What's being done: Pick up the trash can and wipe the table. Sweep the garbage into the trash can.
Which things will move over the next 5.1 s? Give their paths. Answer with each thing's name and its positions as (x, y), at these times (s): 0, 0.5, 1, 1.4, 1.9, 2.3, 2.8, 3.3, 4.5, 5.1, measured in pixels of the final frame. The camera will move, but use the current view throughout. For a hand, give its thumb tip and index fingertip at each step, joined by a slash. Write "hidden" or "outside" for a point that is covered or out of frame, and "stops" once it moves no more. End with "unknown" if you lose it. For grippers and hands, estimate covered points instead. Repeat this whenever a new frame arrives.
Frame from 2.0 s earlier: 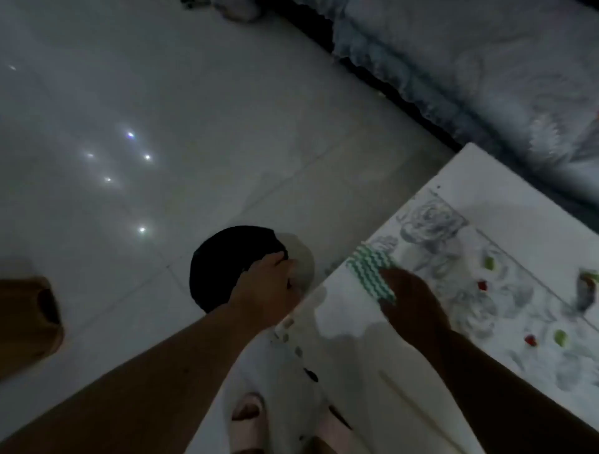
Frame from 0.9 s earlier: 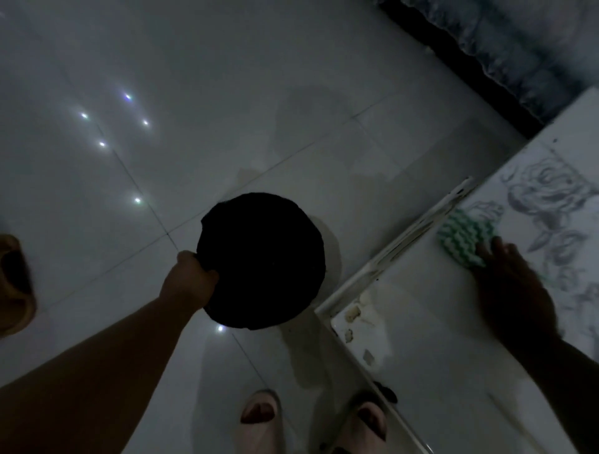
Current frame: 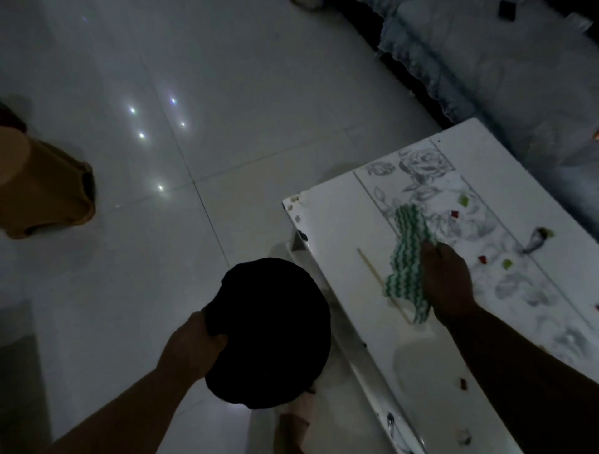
black-lined trash can: (268, 332) outside outside outside outside outside outside outside outside outside
green and white striped cloth: (408, 262) outside outside outside outside outside outside outside outside outside
left hand: (227, 331)/(213, 340) outside outside outside outside outside outside outside outside outside
right hand: (427, 242)/(423, 256) (525, 451)/(508, 443) outside outside outside outside outside outside outside outside

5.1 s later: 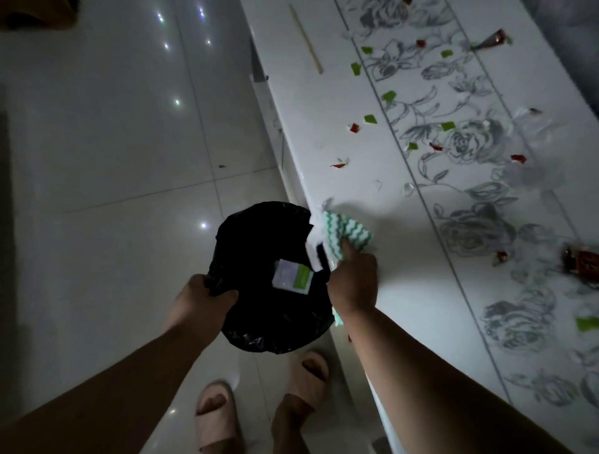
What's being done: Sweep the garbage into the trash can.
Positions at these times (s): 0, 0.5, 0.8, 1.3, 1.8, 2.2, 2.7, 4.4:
black-lined trash can: (269, 277) (261, 245) (250, 208) (247, 184) (236, 167) (241, 162) (237, 147) (219, 94)
green and white striped cloth: (344, 238) (451, 252) (449, 211) (399, 168) (274, 153) (400, 159) (442, 152) (379, 72)
left hand: (234, 289)/(221, 282) (221, 257)/(208, 260) (213, 219)/(201, 224) (209, 187)/(196, 183) (207, 174)/(194, 171) (203, 162)/(190, 160) (199, 148)/(183, 144) (185, 96)/(174, 99)
right hand: (343, 265)/(345, 235) (459, 259)/(463, 251) (437, 219)/(450, 232) (396, 187)/(396, 183) (284, 169)/(282, 150) (409, 175)/(415, 166) (435, 154)/(439, 156) (383, 70)/(389, 72)

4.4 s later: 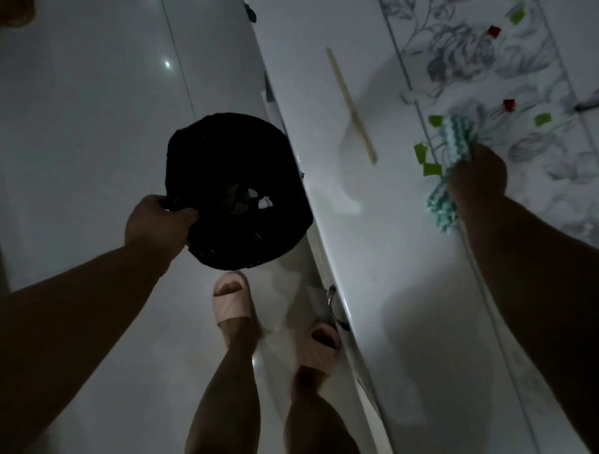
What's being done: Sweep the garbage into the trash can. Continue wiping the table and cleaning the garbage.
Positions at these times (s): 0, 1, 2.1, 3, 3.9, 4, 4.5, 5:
black-lined trash can: (238, 191) (227, 134) (228, 104) (165, 13) outside outside outside outside
green and white striped cloth: (453, 159) (398, 130) (257, 65) (326, 5) outside outside (416, 3) (435, 86)
left hand: (195, 209)/(179, 202) (186, 145)/(172, 141) (196, 106)/(177, 105) outside outside outside outside outside
right hand: (461, 164)/(465, 156) (413, 139)/(420, 119) (286, 86)/(271, 60) (314, 11)/(324, 25) outside/(370, 2) outside outside/(418, 19) (426, 75)/(424, 94)

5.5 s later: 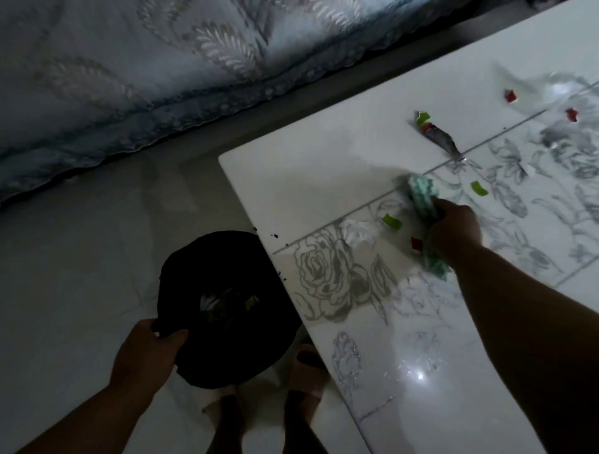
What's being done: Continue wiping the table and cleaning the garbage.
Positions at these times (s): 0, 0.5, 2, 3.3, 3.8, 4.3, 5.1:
black-lined trash can: (226, 309) (223, 307) (188, 115) (324, 53) (357, 54) (373, 46) (414, 25)
green and white striped cloth: (426, 211) (293, 239) (343, 180) (408, 191) (465, 199) (432, 85) (469, 148)
narrow silver and red wrapper: (441, 140) (441, 140) (441, 140) (441, 140) (441, 140) (391, 81) hidden
small white tissue wad: (358, 231) (270, 254) hidden hidden hidden hidden hidden
left hand: (187, 329)/(180, 332) (182, 322)/(175, 334) (146, 115)/(141, 117) (296, 30)/(292, 25) (335, 28)/(333, 22) (354, 18)/(354, 9) outside
right hand: (431, 222)/(429, 198) (302, 273)/(300, 239) (335, 188)/(360, 176) (400, 188)/(419, 201) (470, 197)/(484, 201) (423, 88)/(443, 89) (464, 142)/(460, 155)

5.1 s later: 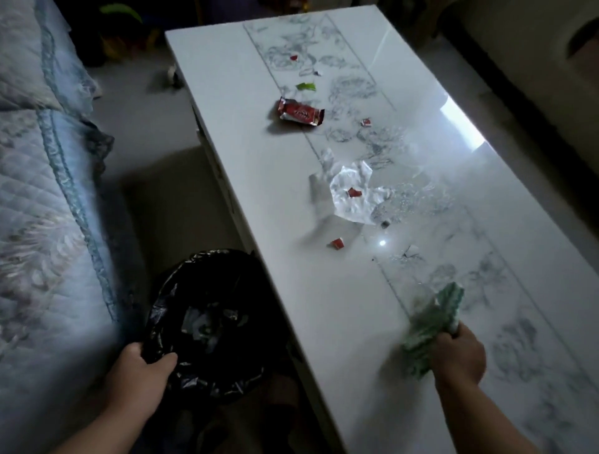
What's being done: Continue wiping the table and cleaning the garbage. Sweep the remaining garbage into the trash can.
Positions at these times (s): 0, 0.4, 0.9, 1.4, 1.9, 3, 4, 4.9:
black-lined trash can: (217, 324) (202, 287) (206, 279) (204, 268) (193, 247) (176, 209) (155, 164) (160, 157)
green and white striped cloth: (433, 326) (443, 260) (357, 218) (254, 236) (383, 204) (206, 183) (380, 154) (296, 97)
red foil snack packet: (300, 112) (300, 112) (300, 112) (300, 112) (300, 112) (300, 112) (300, 112) (276, 104)
clear plastic wrapper: (354, 191) (354, 191) (337, 184) (296, 175) (296, 175) hidden hidden hidden
green wrapper scrap: (306, 87) (306, 87) (306, 87) (306, 87) (306, 87) (306, 87) (306, 87) (292, 85)
left hand: (176, 354)/(163, 357) (167, 314)/(161, 320) (172, 302)/(163, 306) (168, 287)/(159, 288) (159, 258)/(149, 263) (141, 216)/(131, 221) (127, 170)/(118, 180) (129, 171)/(119, 174)
right hand: (442, 339)/(436, 332) (440, 267)/(446, 260) (361, 231)/(363, 210) (266, 246)/(260, 233) (385, 216)/(383, 217) (219, 188)/(215, 183) (382, 163)/(384, 162) (302, 93)/(307, 107)

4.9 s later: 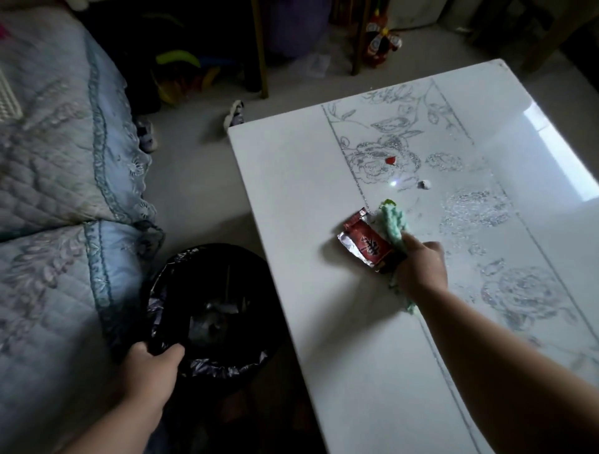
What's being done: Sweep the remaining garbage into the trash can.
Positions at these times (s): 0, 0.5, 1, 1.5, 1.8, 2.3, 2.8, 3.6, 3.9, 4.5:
black-lined trash can: (215, 315) (213, 313) (216, 283) (217, 269) (218, 252) (220, 236) (217, 230) (188, 231) (171, 238) (129, 230)
green and white striped cloth: (395, 232) (344, 234) (253, 248) (368, 223) (456, 242) (418, 156) (302, 136) (210, 215) (204, 220) (192, 206)
red foil snack packet: (367, 242) (317, 244) (236, 281) hidden hidden hidden hidden hidden hidden hidden
green wrapper scrap: (387, 203) (335, 205) hidden hidden hidden hidden hidden hidden hidden hidden
left hand: (179, 347)/(167, 356) (174, 343)/(162, 350) (178, 307)/(160, 314) (179, 287)/(167, 285) (185, 268)/(168, 262) (197, 253)/(177, 247) (194, 248)/(182, 246) (154, 247)/(144, 254) (131, 256)/(119, 257) (77, 258)/(71, 268)
right hand: (407, 233)/(409, 246) (351, 241)/(355, 238) (269, 266)/(261, 249) (364, 250)/(370, 220) (445, 253)/(450, 255) (422, 171)/(418, 154) (310, 142)/(313, 144) (228, 223)/(222, 210) (216, 231)/(206, 223) (207, 218)/(179, 204)

